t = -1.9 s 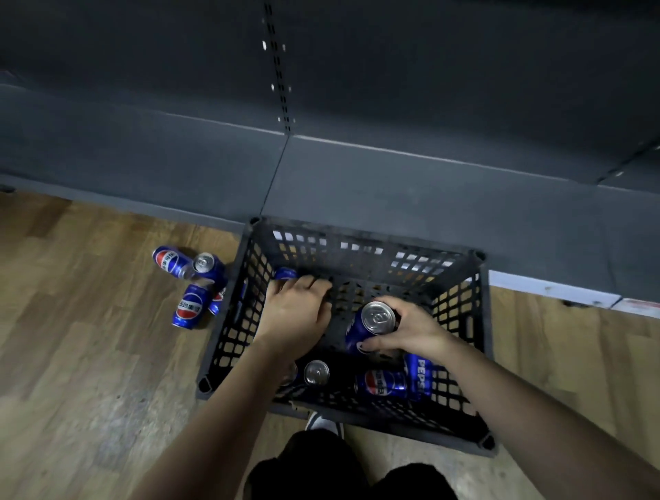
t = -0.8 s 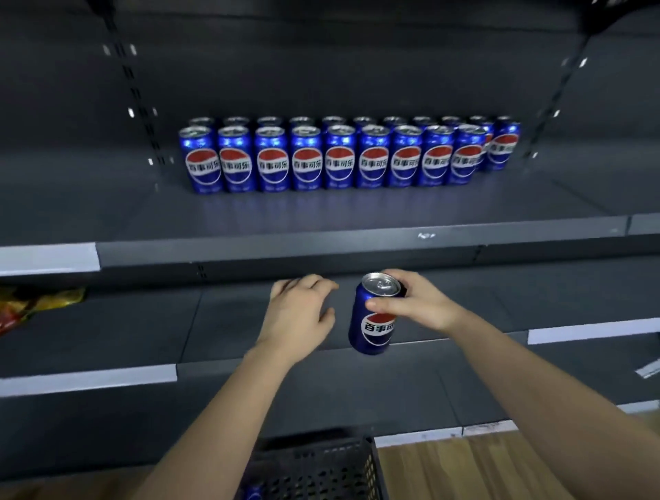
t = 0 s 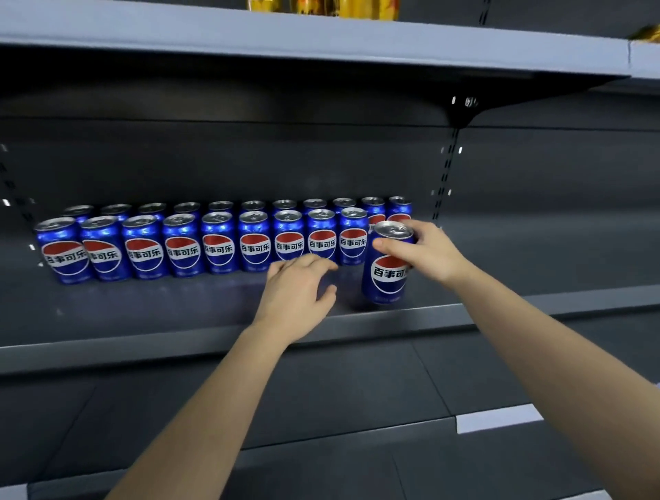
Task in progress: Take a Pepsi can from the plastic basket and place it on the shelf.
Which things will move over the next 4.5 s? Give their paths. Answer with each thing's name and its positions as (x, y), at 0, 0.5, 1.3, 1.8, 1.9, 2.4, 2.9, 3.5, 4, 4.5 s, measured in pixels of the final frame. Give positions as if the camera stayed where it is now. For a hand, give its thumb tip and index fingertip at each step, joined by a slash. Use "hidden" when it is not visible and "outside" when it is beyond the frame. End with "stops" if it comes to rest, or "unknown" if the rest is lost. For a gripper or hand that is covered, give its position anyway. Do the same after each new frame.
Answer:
blue Pepsi can: (388, 263) (406, 261) (383, 238) stops
left hand: (334, 283)/(336, 262) (363, 275)/(364, 257) (356, 267)/(355, 250) (349, 268)/(348, 250) (350, 268)/(349, 251) (340, 280)/(339, 263) (256, 313)/(258, 296) (89, 470)/(102, 439) outside outside
right hand: (372, 243)/(376, 236) (397, 245)/(402, 240) (374, 225)/(393, 219) (372, 222)/(390, 217) (372, 222)/(391, 218) (374, 230)/(395, 219) (314, 272)/(327, 260) (165, 441)/(161, 436) outside outside

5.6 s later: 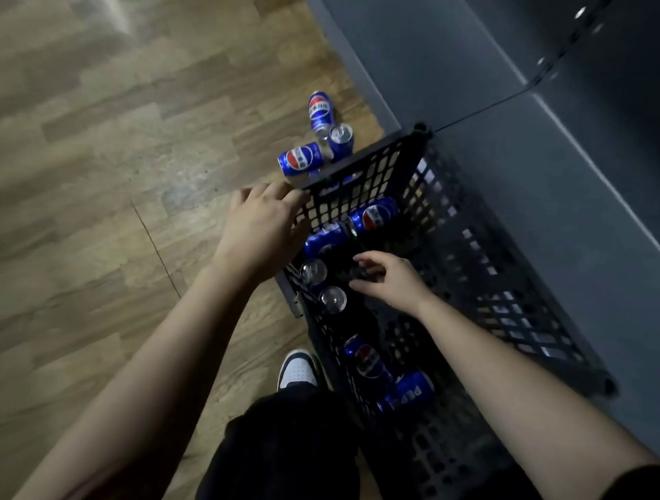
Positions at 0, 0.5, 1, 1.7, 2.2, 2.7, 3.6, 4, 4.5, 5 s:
blue Pepsi can: (334, 301) (338, 300) (347, 295) outside hidden hidden hidden hidden hidden hidden
left hand: (305, 220)/(306, 195) (327, 244)/(325, 223) (325, 241)/(324, 220) unknown
right hand: (350, 286)/(352, 260) (336, 321)/(334, 283) (339, 318)/(342, 281) (651, 128)/outside unknown

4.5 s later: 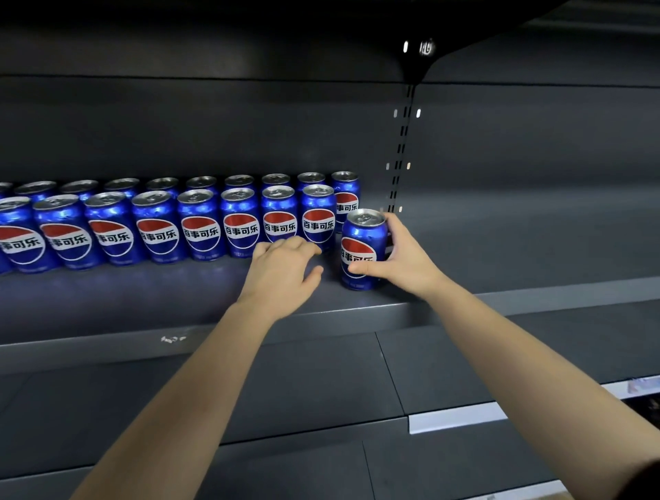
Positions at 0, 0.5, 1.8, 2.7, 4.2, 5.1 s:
blue Pepsi can: (362, 248) (357, 229) (354, 216) stops
left hand: (318, 263)/(319, 245) (314, 267)/(313, 251) (300, 267)/(294, 253) (247, 290)/(245, 270) outside outside
right hand: (349, 267)/(364, 222) (352, 248)/(367, 218) (349, 231)/(370, 207) (289, 252)/(302, 239) outside outside

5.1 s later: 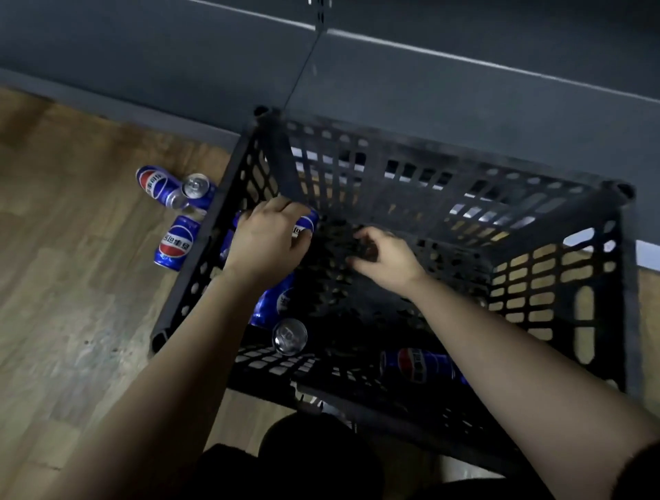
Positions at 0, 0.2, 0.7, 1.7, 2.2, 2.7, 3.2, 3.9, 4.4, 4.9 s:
blue Pepsi can: (290, 335) (290, 335) (294, 334) (319, 317) (402, 246) hidden hidden hidden hidden hidden
left hand: (307, 232)/(304, 215) (300, 241)/(298, 222) (298, 240)/(299, 221) (299, 241)/(300, 224) (329, 207)/(334, 189) unknown
right hand: (348, 258)/(355, 237) (333, 281)/(337, 254) (307, 357)/(281, 314) (313, 346)/(305, 301) (388, 270)/(394, 221) unknown

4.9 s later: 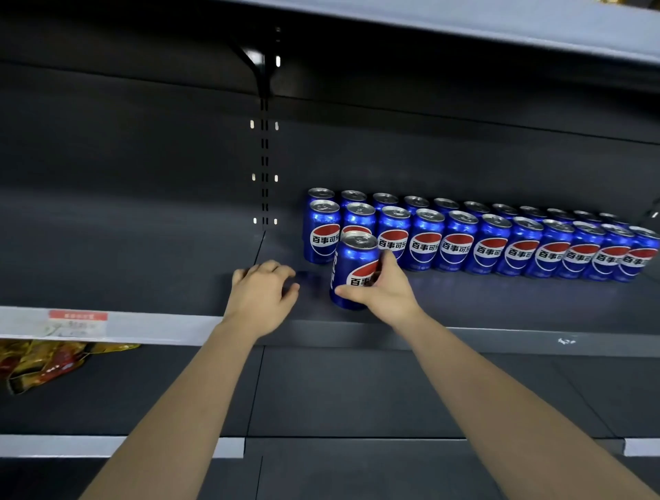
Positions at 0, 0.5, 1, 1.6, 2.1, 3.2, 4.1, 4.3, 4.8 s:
blue Pepsi can: (355, 270) (331, 256) (328, 247) stops
left hand: (294, 282)/(292, 270) (295, 283)/(293, 274) (293, 281)/(290, 276) (290, 307)/(286, 292) (301, 472)/(297, 437) outside outside outside outside
right hand: (337, 293)/(362, 259) (309, 274)/(343, 249) (298, 267)/(340, 247) (333, 294)/(352, 276) (377, 433)/(383, 398) outside outside outside outside

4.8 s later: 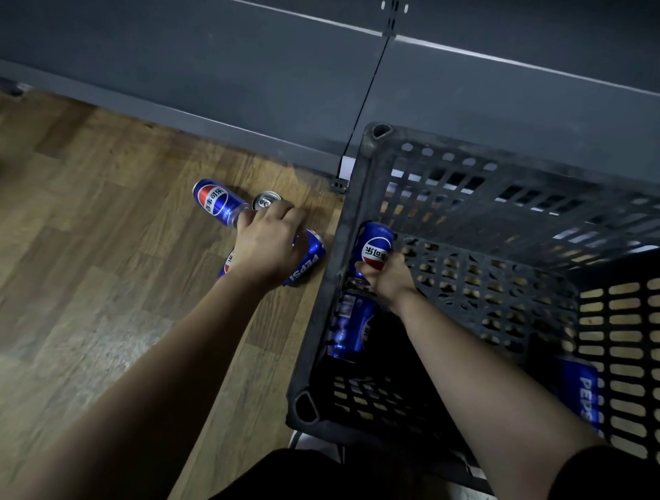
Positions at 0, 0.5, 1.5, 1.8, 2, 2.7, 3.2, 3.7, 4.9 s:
right hand: (356, 265)/(379, 261) (375, 262)/(384, 257) unknown

